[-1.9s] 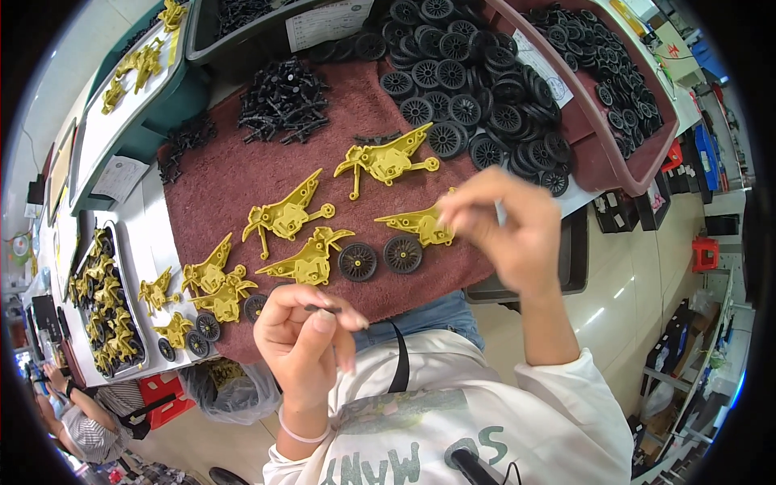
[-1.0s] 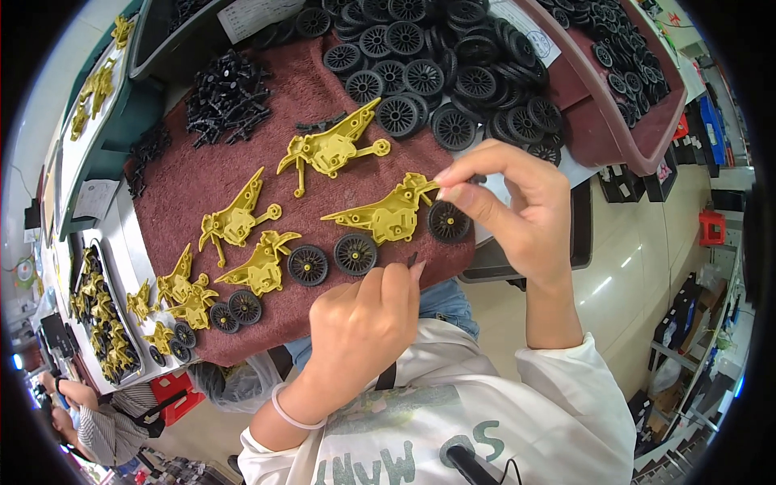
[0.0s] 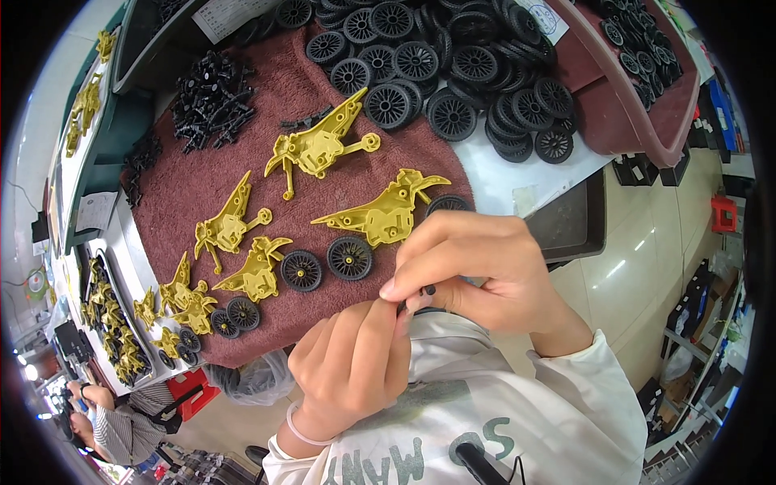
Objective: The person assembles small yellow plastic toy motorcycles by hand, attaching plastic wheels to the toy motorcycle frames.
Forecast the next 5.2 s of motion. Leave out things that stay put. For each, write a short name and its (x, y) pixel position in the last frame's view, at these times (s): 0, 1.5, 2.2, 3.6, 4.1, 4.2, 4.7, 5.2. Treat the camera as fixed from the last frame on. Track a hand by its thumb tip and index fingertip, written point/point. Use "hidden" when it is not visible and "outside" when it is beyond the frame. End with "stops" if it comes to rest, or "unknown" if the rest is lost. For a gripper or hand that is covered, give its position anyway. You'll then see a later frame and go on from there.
black toy handlebar: (428, 291) (421, 191) (390, 175) (411, 182) (406, 186) (406, 186) (403, 189) (401, 192)
small black toy kickstand: (400, 308) (395, 259) hidden hidden hidden hidden (371, 272) (379, 260)
left hand: (396, 306)/(382, 298) (391, 273)/(386, 303) (404, 267)/(393, 288) (388, 270)/(370, 269) (383, 281)/(365, 278) (381, 286)/(365, 279) (373, 278)/(351, 279) (374, 271)/(358, 285)
right hand: (413, 292)/(397, 287) (423, 210)/(430, 187) (400, 185)/(407, 161) (435, 183)/(425, 170) (432, 184)/(425, 177) (431, 184)/(425, 178) (428, 189)/(424, 178) (426, 192)/(423, 181)

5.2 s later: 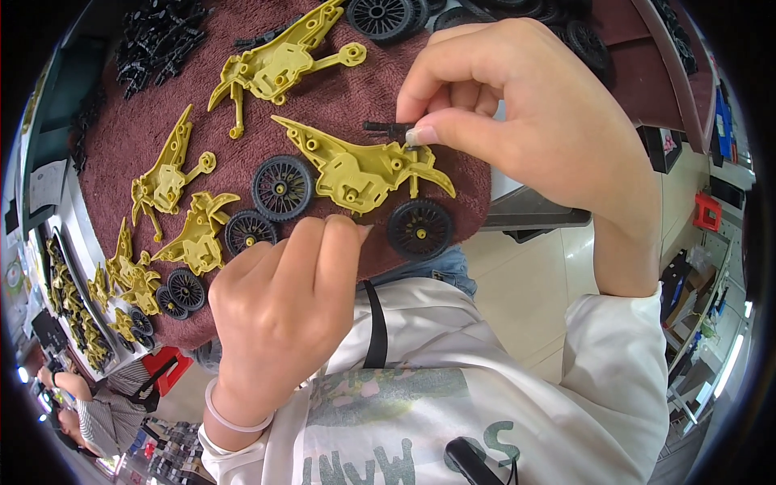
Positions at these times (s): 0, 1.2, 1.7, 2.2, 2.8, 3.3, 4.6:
yellow motorcycle frame half without wheels: (279, 69) (279, 69) (279, 69) (279, 69) (236, 64) (535, 41) (331, 181)
black toy handlebar: (390, 129) (394, 123) (404, 124) (374, 106) (374, 106) (374, 106) (365, 113)
small black toy kickstand: (356, 218) (354, 214) hidden hidden hidden hidden (372, 231)
left hand: (351, 232)/(329, 251) (348, 231)/(331, 239) (336, 243)/(337, 250) (382, 233)/(349, 256) (350, 244)/(363, 206) (341, 241)/(343, 202) (310, 219)/(299, 149)
right hand: (426, 131)/(422, 115) (418, 138)/(415, 119) (417, 131)/(444, 115) (345, 74)/(377, 47) (280, 47)/(234, 35) (553, 67)/outside (366, 182)/(369, 120)

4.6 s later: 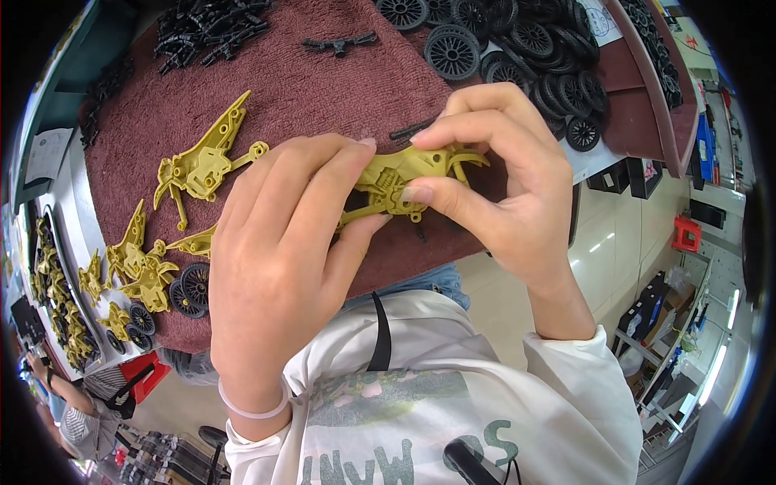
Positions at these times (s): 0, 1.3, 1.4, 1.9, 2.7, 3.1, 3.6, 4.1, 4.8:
yellow motorcycle frame half with black wheels: (390, 184) (408, 194) (410, 198) (413, 215) (409, 204) (392, 224) (392, 289) (378, 287) (411, 298)
yellow motorcycle frame half without wheels: (388, 184) (405, 192) (406, 194) (409, 211) (406, 205) (389, 233) (389, 311) (375, 308) (415, 288)
black toy handlebar: (415, 130) (437, 142) (436, 145) (443, 164) (440, 158) (461, 203) (474, 296) (472, 256) hidden
small black toy kickstand: (421, 233) (425, 236) (421, 235) (421, 236) (421, 239) hidden hidden hidden (337, 343)
left hand: (356, 219)/(364, 151) (379, 235)/(361, 171) (379, 230)/(361, 176) (395, 239)/(370, 182) (379, 234)/(371, 172) (384, 258)/(368, 188) (382, 335)/(331, 269) (385, 334)/(322, 267) (373, 332)/(328, 298)
right hand: (414, 190)/(428, 136) (433, 196)/(474, 133) (434, 201)/(476, 140) (431, 220)/(463, 167) (432, 204)/(456, 158) (434, 243)/(453, 185) (431, 356)/(453, 261) (433, 317)/(428, 234) (381, 331)/(359, 269)

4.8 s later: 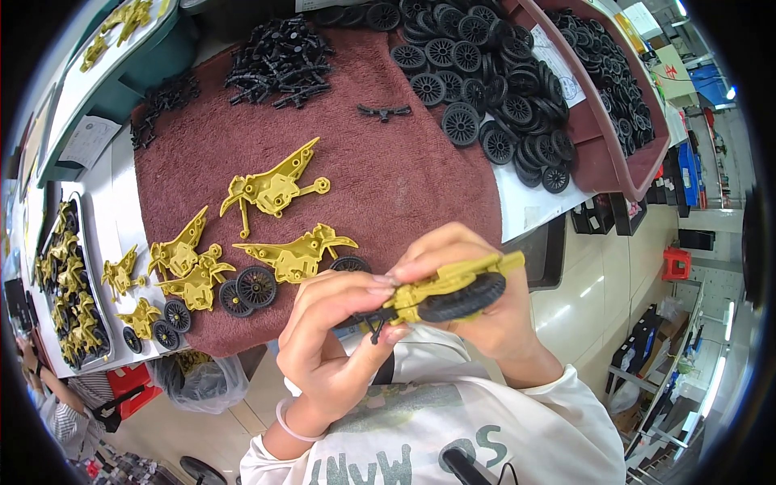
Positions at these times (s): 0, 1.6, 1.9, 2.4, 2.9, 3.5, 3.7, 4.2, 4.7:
yellow motorcycle frame half with black wheels: (430, 297) (423, 311) (418, 313) (438, 318) (432, 350) (419, 294) (407, 291) (383, 320) (84, 344)
yellow motorcycle frame half without wheels: (436, 284) (428, 296) (425, 301) (444, 312) (439, 343) (419, 288) (413, 288) (387, 315) (82, 341)
small black toy kickstand: (378, 327) (377, 305) (381, 313) (380, 326) (373, 365) (357, 306) hidden hidden hidden
left hand: (404, 322)/(374, 292) (365, 304)/(350, 311) (367, 302)/(357, 315) (407, 333)/(362, 304) (405, 351)/(387, 338) (374, 337)/(358, 295) (381, 332)/(359, 291) (378, 339)/(359, 297) (94, 351)/(85, 344)
right hand: (411, 318)/(401, 269) (394, 329)/(398, 278) (399, 331)/(399, 285) (399, 332)/(408, 284) (387, 366)/(401, 320) (408, 316)/(406, 239) (394, 327)/(383, 254) (379, 353)/(364, 300) (337, 363)/(324, 283)

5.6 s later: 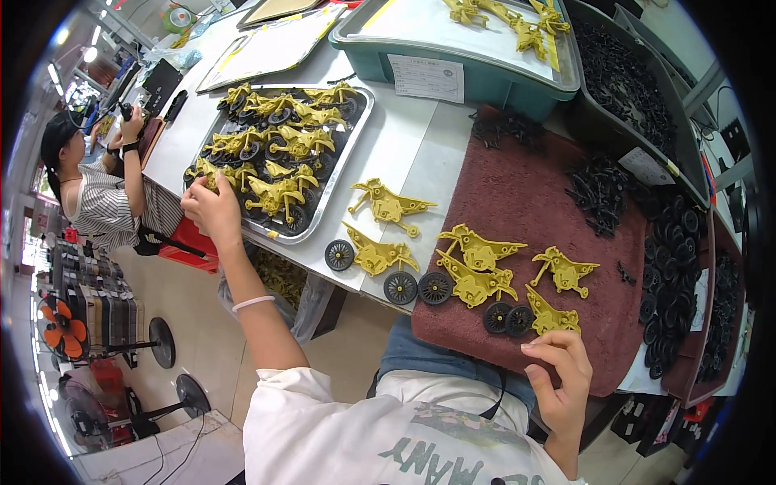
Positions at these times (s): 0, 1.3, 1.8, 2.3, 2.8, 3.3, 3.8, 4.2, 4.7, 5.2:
yellow motorcycle frame half with black wheels: (552, 318) (568, 327) stops
black toy handlebar: (626, 274) (626, 274) (618, 278) (626, 296) (624, 316) (623, 334) (591, 377) (590, 367) (577, 378) (615, 370)
small black toy kickstand: hidden hidden hidden hidden hidden hidden hidden (578, 364) (563, 377) (543, 367)
left hand: (216, 175)/(198, 181) (509, 334)/(529, 315) (514, 120)/(502, 119) (475, 141)/(468, 130) (477, 143)/(463, 131) (500, 160)/(483, 157) (574, 367)/(574, 358) (566, 372)/(568, 360) (555, 383)/(554, 374) (541, 375)/(529, 376)
right hand: (526, 370)/(528, 350) (569, 351)/(580, 319) (613, 289)/(622, 272) (618, 303)/(624, 294) (619, 323)/(626, 314) (617, 343)/(624, 334) (573, 379)/(583, 367) (579, 369)/(588, 361) (564, 376)/(570, 369) (596, 370)/(603, 360)

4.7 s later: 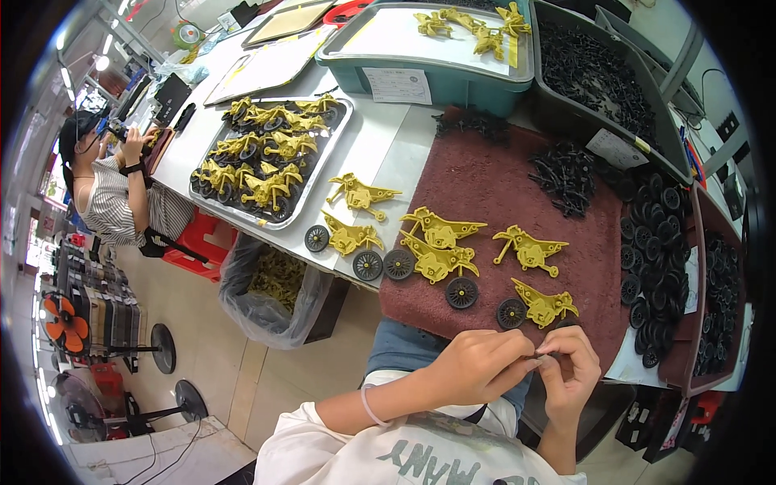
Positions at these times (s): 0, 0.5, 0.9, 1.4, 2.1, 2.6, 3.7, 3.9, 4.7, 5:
yellow motorcycle frame half without wheels: (530, 251) (530, 251) (530, 251) (530, 251) (530, 251) (505, 234) (545, 301) stops
black toy handlebar: (552, 356) (596, 345) (610, 345) (588, 296) (549, 278) hidden (562, 276) stops
small black toy kickstand: (537, 356) (518, 348) (530, 331) (534, 328) (538, 327) (541, 327) (540, 331) (540, 332) (539, 334) (539, 339)
left hand: (529, 362)/(525, 351) (516, 357)/(502, 357) (526, 337)/(510, 349) (527, 334)/(516, 349) (516, 344)/(521, 348) (524, 343)/(516, 337) (510, 316)/(538, 284) (513, 313)/(537, 283) (516, 321)/(533, 288) (521, 325)/(531, 291)
right hand: (539, 356)/(545, 348) (574, 349)/(581, 337) (587, 353)/(597, 339) (582, 306)/(586, 291) (550, 289)/(556, 273) (509, 246)/(506, 220) (555, 307)/(571, 286) (552, 310)/(567, 294) (544, 314)/(567, 298) (541, 320)/(578, 294)

